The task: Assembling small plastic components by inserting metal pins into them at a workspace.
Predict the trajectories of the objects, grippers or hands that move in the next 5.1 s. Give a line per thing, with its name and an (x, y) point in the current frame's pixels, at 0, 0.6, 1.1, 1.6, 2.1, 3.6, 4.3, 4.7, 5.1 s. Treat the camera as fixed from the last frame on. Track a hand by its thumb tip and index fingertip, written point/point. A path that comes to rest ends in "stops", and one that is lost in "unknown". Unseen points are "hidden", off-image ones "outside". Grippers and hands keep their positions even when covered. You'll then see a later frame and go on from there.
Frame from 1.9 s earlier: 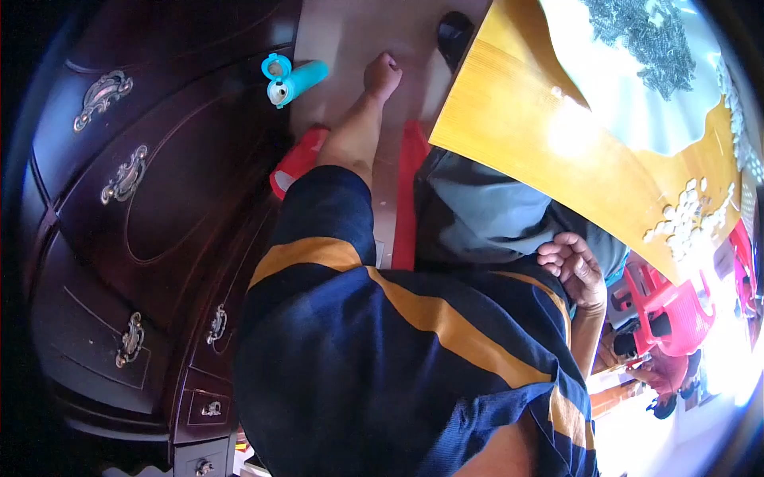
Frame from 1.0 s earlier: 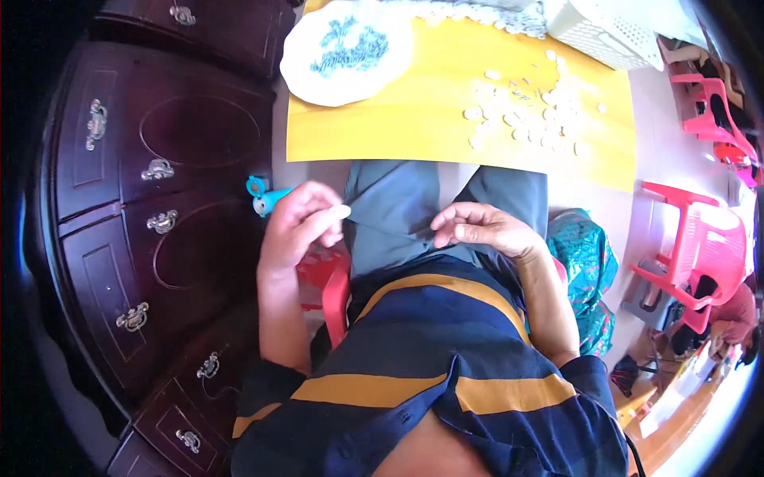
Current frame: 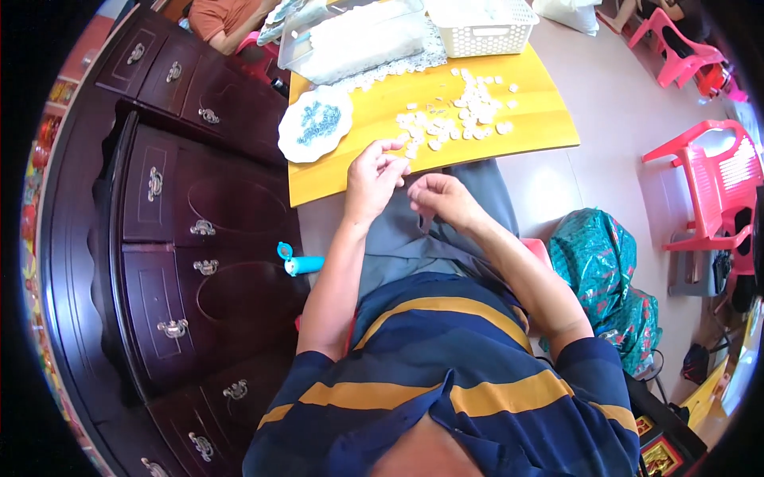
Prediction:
left hand: (406, 159)/(405, 149) (407, 184)/(408, 168) (404, 181)/(410, 179) (392, 179)/(397, 178) (393, 173)/(397, 175) (414, 188)/(417, 187) stops
right hand: (413, 193)/(410, 196) (420, 187)/(411, 192) (418, 180)/(414, 187) (418, 151)/(423, 148) (411, 148)/(414, 145) (426, 192)/(426, 196) (426, 190)/(421, 185) (425, 191)/(423, 179) (426, 190)/(425, 178)

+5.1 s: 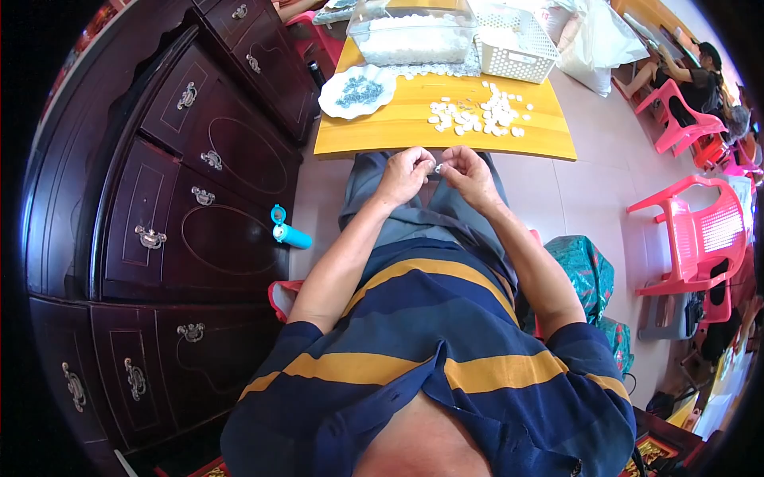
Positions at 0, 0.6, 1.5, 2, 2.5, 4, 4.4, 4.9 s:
small white plastic piece: (438, 168) (439, 170) (479, 140) (478, 140) (468, 145) (445, 157) (441, 160) (439, 164)
left hand: (431, 162)/(432, 165) (432, 166)/(433, 167) (452, 142)/(451, 125) (457, 147)/(453, 142) (437, 144)/(441, 148) (430, 153)/(432, 146) (431, 158)/(435, 148) (433, 159)/(438, 152)
right hand: (442, 169)/(443, 159) (442, 170)/(445, 162) (479, 140)/(481, 137) (479, 140)/(481, 137) (470, 144)/(471, 141) (449, 159)/(447, 154) (446, 162)/(443, 156) (445, 164)/(442, 160)

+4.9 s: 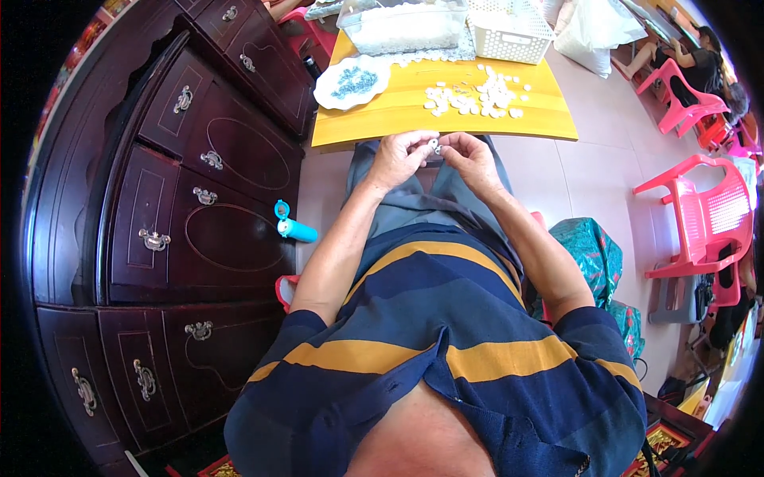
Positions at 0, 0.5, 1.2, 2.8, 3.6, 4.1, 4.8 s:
small white plastic piece: (438, 149) (437, 155) (435, 153) (502, 27) hidden hidden hidden
small white plastic piece: (433, 143) (435, 149) (433, 151) (501, 26) hidden hidden hidden
left hand: (431, 145)/(435, 137) (436, 150)/(441, 143) (440, 158)/(439, 145) (440, 162)/(441, 155) (452, 86)/(450, 87) (456, 94)/(450, 92) (454, 93)/(450, 93)
right hand: (443, 149)/(440, 145) (441, 152)/(438, 150) (444, 148)/(438, 151) (506, 23)/(509, 27) (427, 156)/(424, 152) (428, 165)/(426, 161) (425, 172)/(423, 169)

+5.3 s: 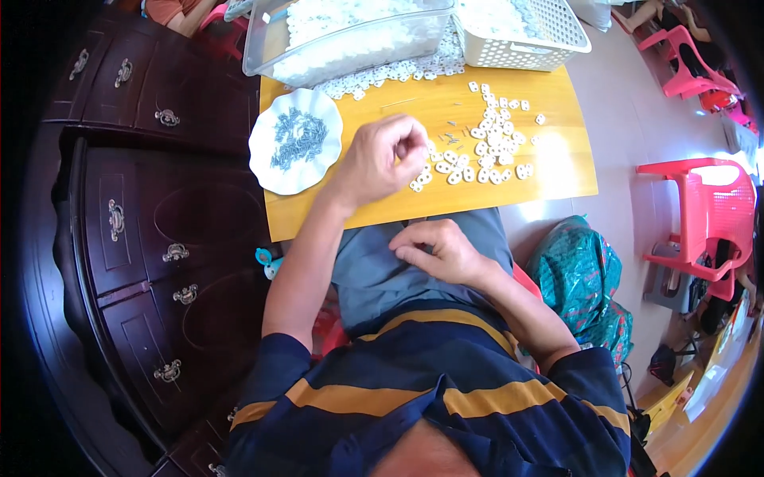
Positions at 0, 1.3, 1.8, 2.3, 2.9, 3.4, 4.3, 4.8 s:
small white plastic piece: hidden hidden hidden hidden (493, 158) (468, 185) (447, 203) (444, 205)
small metal pin: hidden (419, 209) hidden hidden hidden hidden (441, 203) (441, 204)
left hand: (422, 153)/(416, 151) (413, 210)/(409, 210) (408, 212)/(403, 215) (407, 213)/(404, 217) (406, 214)/(402, 218) (423, 207)/(421, 211) (433, 198)/(435, 203) (433, 200)/(432, 202)
right hand: (403, 250)/(399, 247) (424, 215)/(426, 216) (480, 162)/(484, 158) (499, 157)/(501, 154) (499, 153)/(503, 151) (478, 176)/(470, 177) (453, 201)/(450, 199) (452, 203)/(449, 200)

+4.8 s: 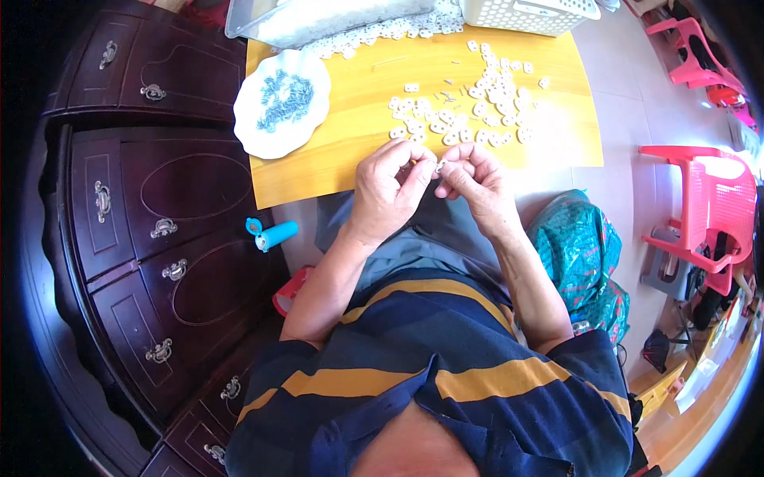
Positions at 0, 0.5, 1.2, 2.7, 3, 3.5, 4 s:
left hand: (427, 161)/(427, 164) (431, 161)/(430, 165) (392, 148)/(391, 133) (425, 154)/(429, 146) (426, 153)/(429, 148) (425, 156)/(428, 151) (429, 157)/(432, 153)

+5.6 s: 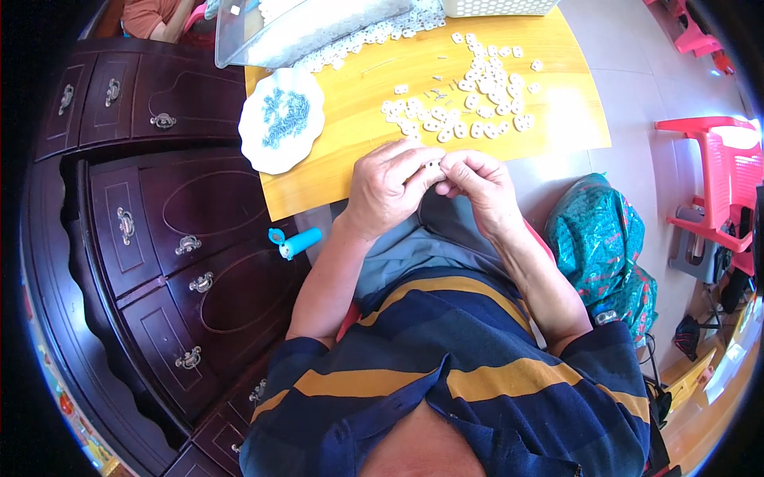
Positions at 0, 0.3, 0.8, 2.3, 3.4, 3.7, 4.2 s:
left hand: (438, 169)/(439, 155) (441, 163)/(443, 147) (441, 80)/(449, 66) (433, 98)/(426, 96) (445, 148)/(442, 145) (435, 152)/(430, 154) (414, 172)/(412, 175)
right hand: (450, 162)/(439, 166) (453, 152)/(443, 159) (450, 155)/(438, 165) (442, 158)/(431, 167) (461, 147)/(454, 153) (455, 151)/(453, 151) (504, 98)/(505, 92)

